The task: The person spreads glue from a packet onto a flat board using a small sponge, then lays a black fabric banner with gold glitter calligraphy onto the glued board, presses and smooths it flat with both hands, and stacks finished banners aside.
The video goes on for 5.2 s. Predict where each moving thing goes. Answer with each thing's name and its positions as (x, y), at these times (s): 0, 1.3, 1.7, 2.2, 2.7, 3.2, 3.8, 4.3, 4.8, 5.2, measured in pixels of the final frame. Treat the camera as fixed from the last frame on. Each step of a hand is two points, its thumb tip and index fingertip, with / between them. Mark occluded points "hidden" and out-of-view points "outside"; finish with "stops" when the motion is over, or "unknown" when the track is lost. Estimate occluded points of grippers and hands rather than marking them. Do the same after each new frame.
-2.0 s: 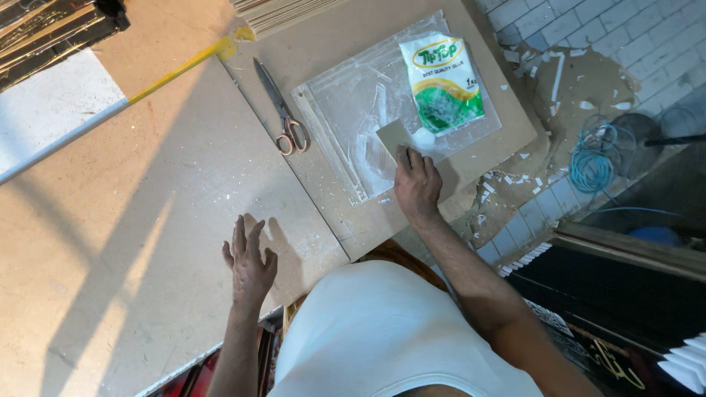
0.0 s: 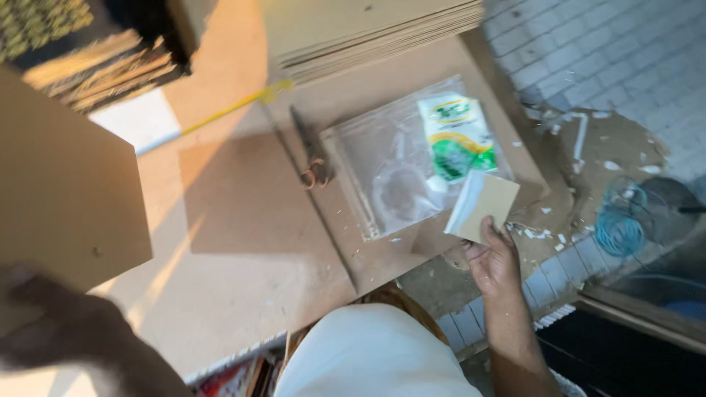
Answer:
small beige rectangular glue spreader: (482, 207) (227, 357) (239, 348) (238, 389) (278, 360) outside (207, 374) (217, 390) (341, 312) (442, 202)
flat tan rectangular board: (61, 193) (248, 303) (248, 309) (249, 311) (187, 303) (201, 303) (199, 300) (193, 296) (248, 312) (258, 299)
left hand: (61, 281)/(27, 250) (188, 353)/(165, 325) (189, 351)/(167, 320) (192, 353)/(166, 325) (203, 378)/(194, 388) (186, 356)/(160, 318) (182, 354)/(162, 318) (179, 350)/(162, 321) (174, 342)/(150, 328) (186, 358)/(167, 343)
right hand: (488, 223)/(485, 207) (245, 374)/(229, 363) (248, 370)/(244, 355) outside/(245, 389) (283, 376)/(285, 363) outside (226, 380)/(214, 371) outside/(235, 393) (351, 328)/(353, 314) (451, 224)/(453, 209)

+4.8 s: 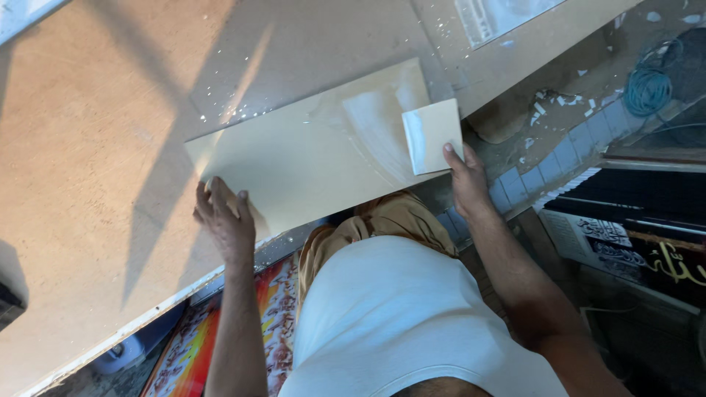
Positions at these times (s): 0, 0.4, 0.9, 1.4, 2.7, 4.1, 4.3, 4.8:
small beige rectangular glue spreader: (432, 137) outside (554, 22) (391, 177) (277, 225) (304, 256) (332, 188) (278, 201)
flat tan rectangular board: (320, 154) (321, 148) (331, 144) (346, 133) (340, 139) (264, 148) stops
left hand: (245, 190)/(216, 176) (259, 209)/(235, 195) (250, 210)/(244, 197) (254, 202)/(233, 158) (262, 196)/(236, 152) (261, 213)/(232, 180) (261, 211)/(232, 180) (240, 204)/(231, 180)
right hand: (449, 147)/(443, 139) (577, 1)/outside (560, 34)/(549, 38) (407, 191)/(393, 179) (296, 242)/(291, 234) (322, 260)/(304, 257) (347, 216)/(340, 201) (288, 222)/(284, 213)

